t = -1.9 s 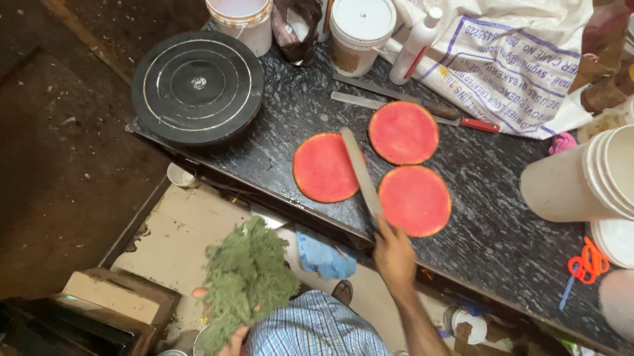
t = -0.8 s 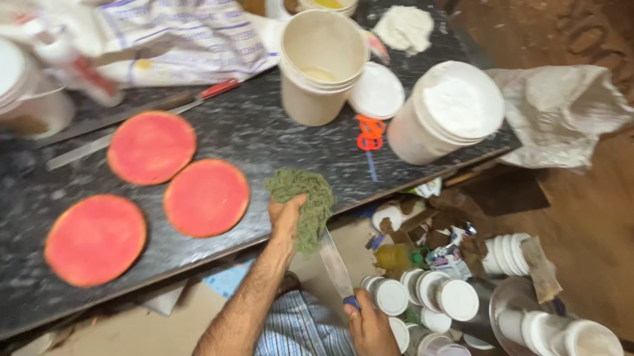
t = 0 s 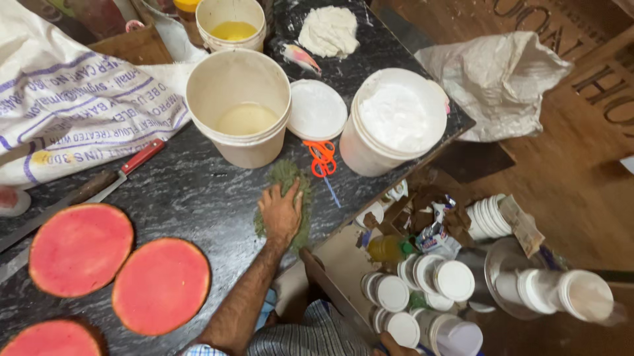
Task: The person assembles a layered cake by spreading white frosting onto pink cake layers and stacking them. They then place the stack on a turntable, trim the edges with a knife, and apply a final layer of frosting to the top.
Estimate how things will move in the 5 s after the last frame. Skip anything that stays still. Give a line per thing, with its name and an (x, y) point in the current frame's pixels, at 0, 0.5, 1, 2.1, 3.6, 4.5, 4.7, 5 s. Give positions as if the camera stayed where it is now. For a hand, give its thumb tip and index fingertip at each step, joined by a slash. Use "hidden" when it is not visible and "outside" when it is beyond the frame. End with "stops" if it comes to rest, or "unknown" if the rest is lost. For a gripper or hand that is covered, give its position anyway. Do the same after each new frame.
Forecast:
green cleaning cloth: (285, 203) (251, 283) stops
blue-handled icing spatula: (352, 316) (352, 287) (524, 270) (354, 292) (351, 272) (291, 315) (297, 313) (293, 308)
white bucket of frosting: (393, 121) (393, 121) (407, 146) (267, 214) (241, 197) stops
left hand: (304, 194)/(296, 179) (350, 153)/(335, 142) (392, 125)/(370, 135) (289, 227)/(259, 208) (151, 316)/(118, 342) (176, 317)/(163, 307) (174, 316)/(171, 308) (180, 324)/(180, 319)
right hand: (373, 341)/(377, 329) (378, 300)/(379, 294) (475, 302)/(465, 284) (385, 298)/(367, 277) (369, 294)/(352, 277) outside/(301, 319) (315, 354)/(304, 315) (312, 351)/(302, 311)

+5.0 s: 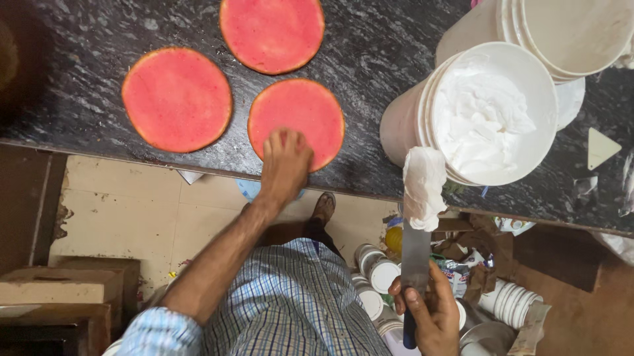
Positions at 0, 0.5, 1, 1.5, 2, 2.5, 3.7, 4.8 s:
blue-handled icing spatula: (417, 247) (343, 169) (309, 184) (348, 167) (342, 175) (299, 186) (291, 214) (313, 186)
left hand: (304, 165)/(308, 161) (177, 183)/(199, 177) (124, 216)/(162, 197) (139, 192)/(105, 178) (173, 187)/(125, 156) (170, 186)/(123, 156) (168, 186)/(122, 159) (171, 187)/(121, 162)
right hand: (408, 291)/(420, 256) (342, 228)/(341, 196) (318, 223)/(316, 197) (335, 197)/(335, 171) (351, 213)/(344, 187) (313, 214)/(303, 190) (317, 241)/(302, 213) (332, 223)/(318, 197)

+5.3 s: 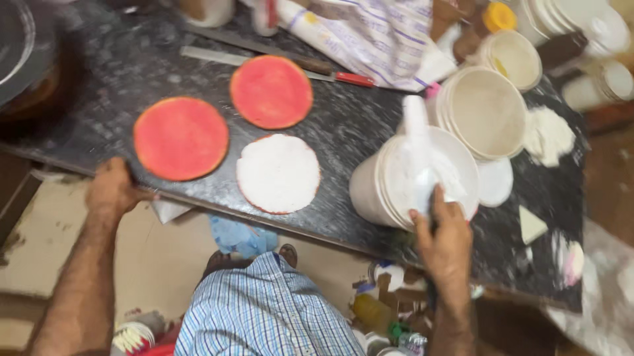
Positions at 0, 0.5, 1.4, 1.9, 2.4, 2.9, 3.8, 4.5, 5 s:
blue-handled icing spatula: (424, 183) (456, 175) stops
round pink cake layer: (181, 138) (179, 134) (241, 149) (292, 165) (291, 170) (293, 168) (304, 180) (297, 180) (299, 182)
left hand: (158, 200)/(124, 168) (177, 145)/(142, 133) (219, 164)/(214, 150) (269, 174)/(258, 162) (259, 154)/(251, 150) (266, 177)/(247, 162) (290, 176)/(262, 155) (275, 185)/(248, 160) (278, 199)/(245, 180)
right hand: (415, 216)/(435, 191) (282, 167)/(287, 154) (274, 165)/(284, 148) (321, 171)/(326, 157) (332, 175)/(340, 166) (321, 186)/(340, 168) (323, 200)/(339, 191) (335, 182)/(345, 173) (320, 200)/(350, 180)

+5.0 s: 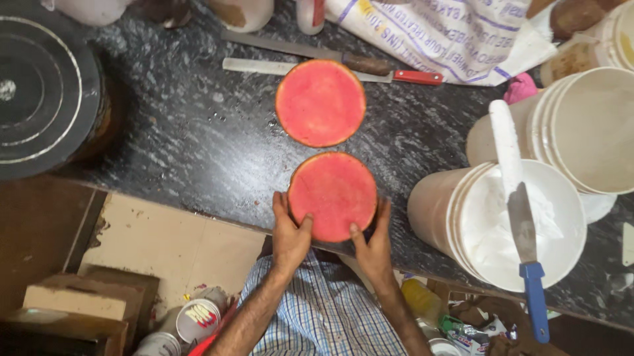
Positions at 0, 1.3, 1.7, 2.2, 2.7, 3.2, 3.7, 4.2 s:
blue-handled icing spatula: (521, 220) (489, 343) (426, 343) (443, 264) (341, 226) (385, 211) (372, 230) (328, 244)
white bucket of frosting: (500, 222) (501, 269) (501, 257) (495, 213) stops
left hand: (310, 217)/(276, 195) (548, 336)/(539, 288) (531, 275)/(504, 245) (361, 226)/(352, 218) (254, 237)/(228, 203) stops
right hand: (355, 224)/(389, 199) outside/(507, 349) outside/(438, 345) (416, 324)/(437, 302) (345, 271)/(340, 243) (369, 245)/(372, 218) (367, 273)/(367, 249) (338, 283)/(333, 257)

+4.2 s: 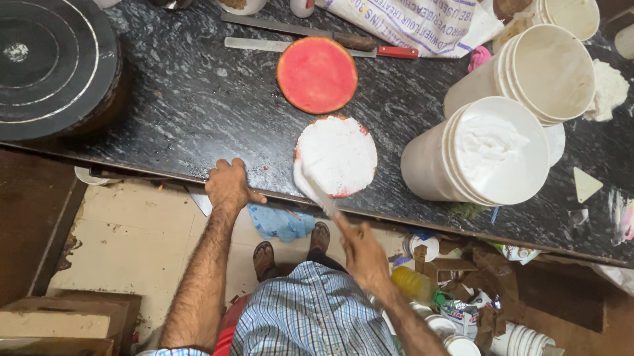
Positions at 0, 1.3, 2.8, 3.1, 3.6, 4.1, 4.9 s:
blue-handled icing spatula: (330, 208) (340, 212) (337, 201) (374, 178) (394, 185) (342, 193) (344, 196)
right hand: (345, 235)/(340, 211) (350, 241)/(344, 214) (345, 221)/(339, 202) (371, 200)/(372, 179) (391, 215)/(388, 195) (348, 213)/(344, 192) (364, 228)/(353, 203)

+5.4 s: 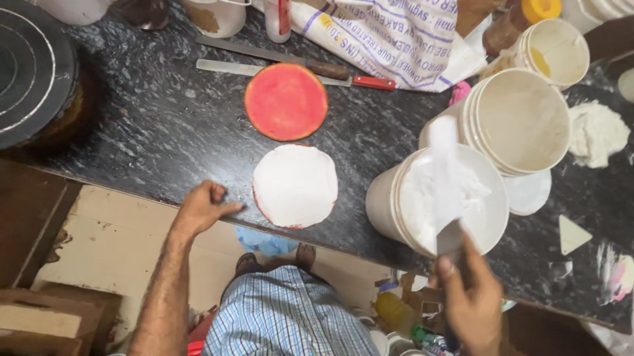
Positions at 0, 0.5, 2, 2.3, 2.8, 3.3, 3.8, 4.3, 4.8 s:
blue-handled icing spatula: (449, 232) (462, 188) stops
round pink cake layer: (286, 102) (286, 102) (307, 94) (308, 91) (303, 151) (315, 191) (291, 173) (307, 174) (313, 172)
left hand: (240, 208)/(217, 192) (261, 122)/(234, 101) (297, 98)/(286, 82) (295, 94)/(294, 81) (274, 161)/(280, 136) (293, 199)/(286, 185) (280, 177)/(254, 153) (307, 172)/(282, 138) (347, 190)/(338, 150)
right hand: (438, 263)/(453, 233) (382, 203)/(388, 182) (403, 232)/(459, 224) (367, 224)/(389, 207) (334, 165)/(335, 146) (341, 191)/(346, 182) (325, 159)/(333, 149) (359, 197)/(366, 184) (369, 241)/(381, 221)

